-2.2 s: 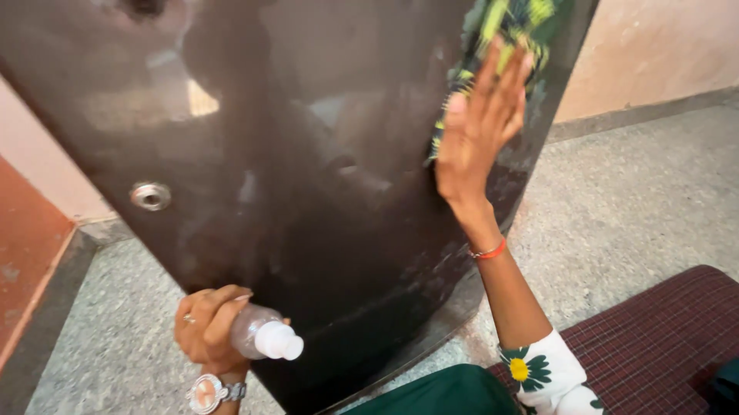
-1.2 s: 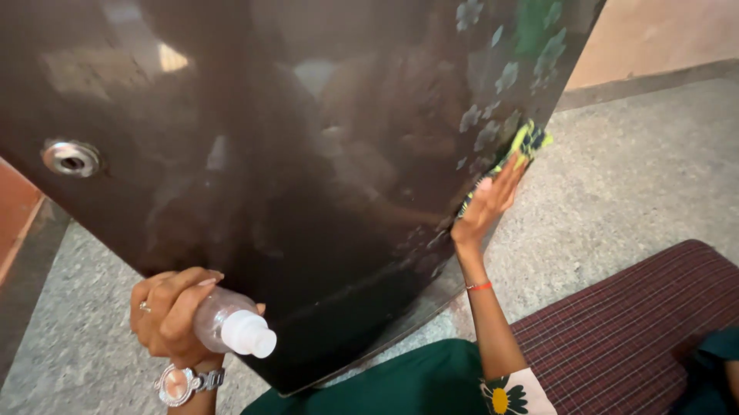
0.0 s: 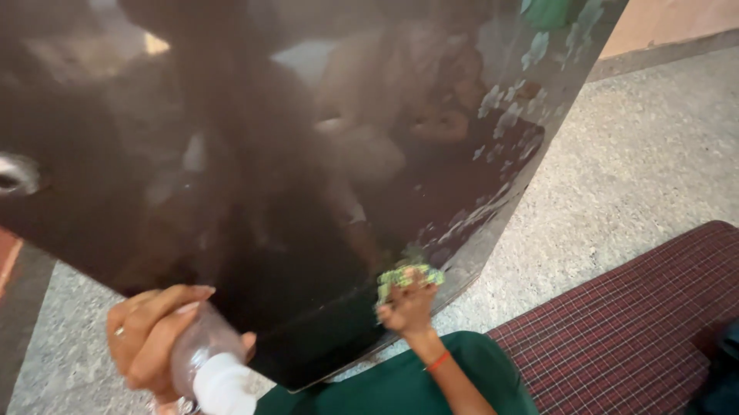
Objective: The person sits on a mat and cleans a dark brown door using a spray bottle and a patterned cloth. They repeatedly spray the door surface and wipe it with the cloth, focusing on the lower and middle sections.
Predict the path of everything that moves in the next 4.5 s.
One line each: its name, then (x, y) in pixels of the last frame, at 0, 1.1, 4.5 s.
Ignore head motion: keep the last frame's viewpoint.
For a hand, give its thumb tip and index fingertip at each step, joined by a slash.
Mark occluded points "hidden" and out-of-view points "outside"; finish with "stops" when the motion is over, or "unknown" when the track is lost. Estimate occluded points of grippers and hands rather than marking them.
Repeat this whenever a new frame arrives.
clear spray bottle with white nozzle: (212, 364) (201, 365) (302, 361)
yellow-green and navy patterned cloth: (406, 282) (391, 336) hidden
left hand: (254, 318)/(189, 313) (246, 323)/(177, 313) (305, 360)/(268, 338)
right hand: (382, 305)/(394, 275) (407, 321)/(391, 320) unknown

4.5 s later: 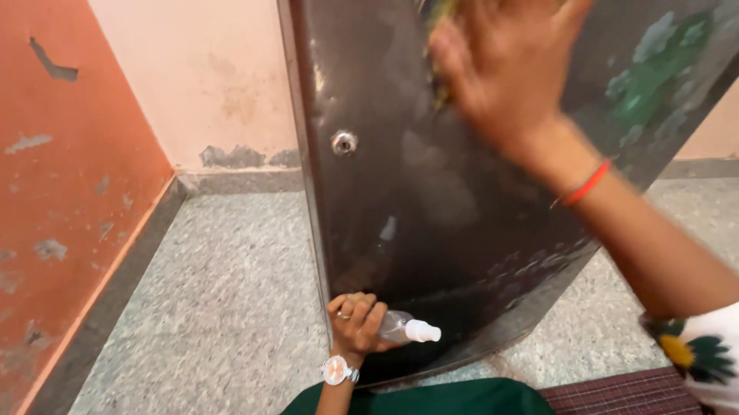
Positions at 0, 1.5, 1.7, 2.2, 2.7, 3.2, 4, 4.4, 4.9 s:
clear spray bottle with white nozzle: (404, 327) (400, 267) (401, 270) (400, 266) (398, 267) (394, 268) (393, 271) (389, 282) (388, 275)
yellow-green and navy patterned cloth: hidden (482, 266) (507, 201) (498, 245) (513, 232) (532, 224) (488, 213) (630, 206) (639, 190)
left hand: (407, 327)/(382, 303) (403, 273)/(376, 233) (405, 270)/(376, 235) (402, 264)/(376, 233) (401, 268)/(374, 233) (398, 264)/(374, 233) (390, 261)/(375, 234) (382, 237)/(376, 234) (382, 249)/(372, 234)

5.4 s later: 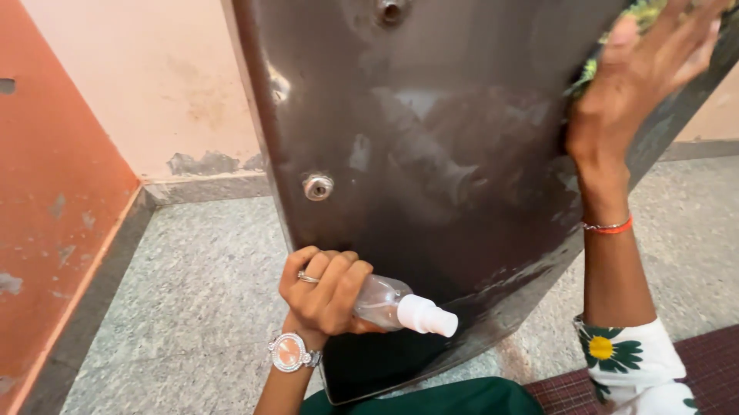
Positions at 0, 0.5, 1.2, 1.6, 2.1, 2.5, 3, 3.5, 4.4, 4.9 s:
clear spray bottle with white nozzle: (395, 305) (425, 314) (422, 352) (403, 362) (391, 334) (403, 306) (399, 309) (398, 313) (407, 316) (416, 310)
yellow-green and navy patterned cloth: (624, 35) (341, 111) (353, 223) (355, 245) (416, 295) (544, 244) (534, 188) (618, 196) (416, 218) (399, 173)
left hand: (392, 299)/(362, 261) (409, 305)/(379, 270) (369, 300)/(376, 296) (377, 313)/(382, 313) (374, 298)/(363, 285) (404, 321)/(371, 270) (403, 319)/(367, 270) (399, 326)/(365, 271) (404, 330)/(365, 273) (418, 322)/(372, 274)
right hand: (623, 34)/outside (345, 193)/(304, 143) (345, 267)/(315, 242) (345, 283)/(328, 258) (391, 337)/(381, 314) (523, 260)/(552, 239) (503, 225)/(531, 193) (598, 210)/(627, 192) (425, 255)/(400, 215) (385, 226)/(370, 176)

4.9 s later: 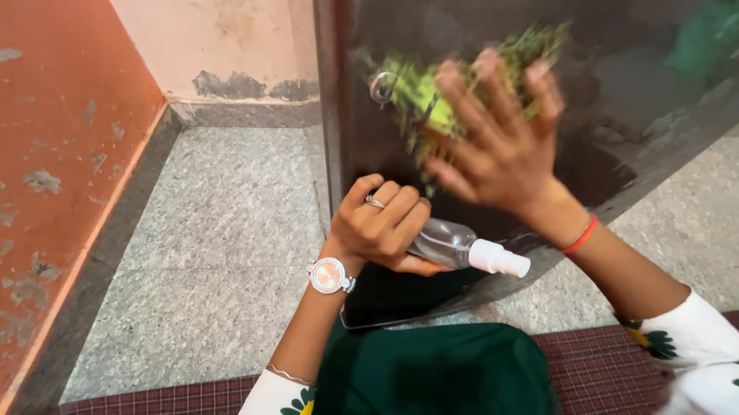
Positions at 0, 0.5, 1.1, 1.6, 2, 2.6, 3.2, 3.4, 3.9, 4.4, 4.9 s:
clear spray bottle with white nozzle: (457, 247) (465, 252) (473, 249) (443, 250) (447, 241) (441, 247) (444, 241) (446, 247) (433, 254) (405, 219) (421, 240)
yellow-green and navy patterned cloth: (462, 98) (495, 171) (514, 212) (690, 75) (581, 202) (691, 124) (553, 204) (575, 125) (474, 163) (405, 188) (518, 207)
left hand: (458, 258)/(415, 206) (460, 258)/(418, 213) (463, 253)/(426, 209) (439, 249)/(404, 200) (450, 242)/(405, 195) (440, 244)/(401, 197) (446, 243)/(403, 197) (447, 247)/(406, 200) (434, 265)/(402, 206) (426, 234)/(381, 189) (427, 251)/(389, 198)

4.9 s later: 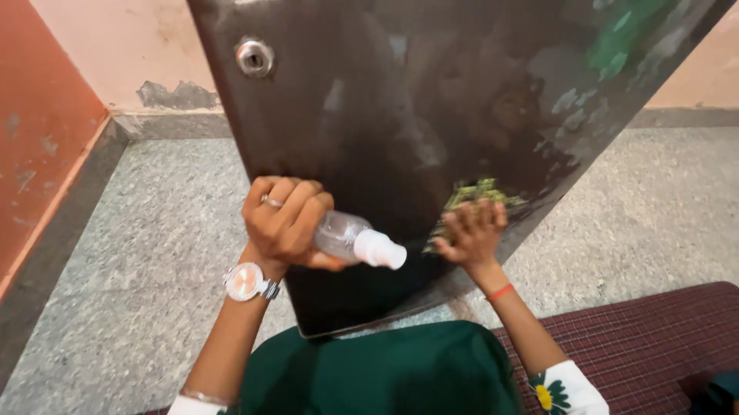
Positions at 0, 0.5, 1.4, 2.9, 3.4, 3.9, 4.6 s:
clear spray bottle with white nozzle: (353, 240) (349, 252) (347, 255) (337, 262) (343, 263) (351, 266) (329, 313)
yellow-green and navy patterned cloth: (471, 204) (599, 147) hidden (689, 13) outside outside (294, 199)
left hand: (357, 250)/(321, 201) (354, 255)/(323, 210) (352, 259)/(320, 209) (343, 270)/(315, 219) (343, 273)/(315, 222) (351, 281)/(323, 228) (346, 321)/(317, 286)
right hand: (436, 237)/(449, 210) (588, 154)/(631, 133) unknown

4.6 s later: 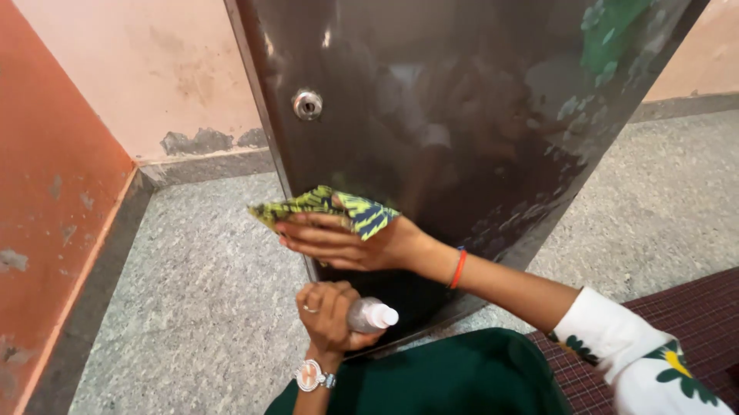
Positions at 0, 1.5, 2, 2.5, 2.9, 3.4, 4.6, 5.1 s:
clear spray bottle with white nozzle: (368, 315) (405, 271) (410, 266) stops
yellow-green and navy patterned cloth: (326, 214) (540, 85) (532, 164) (516, 189) (514, 189) (514, 188) (556, 111) (560, 158)
left hand: (385, 320)/(354, 292) (406, 281)/(370, 240) (409, 273)/(370, 236) stops
right hand: (334, 263)/(291, 242) (488, 128)/(526, 81) (499, 185)/(539, 149) (498, 192)/(538, 167) (497, 189)/(539, 165) (496, 187)/(540, 163) (530, 125)/(581, 94) (543, 162)/(580, 139)

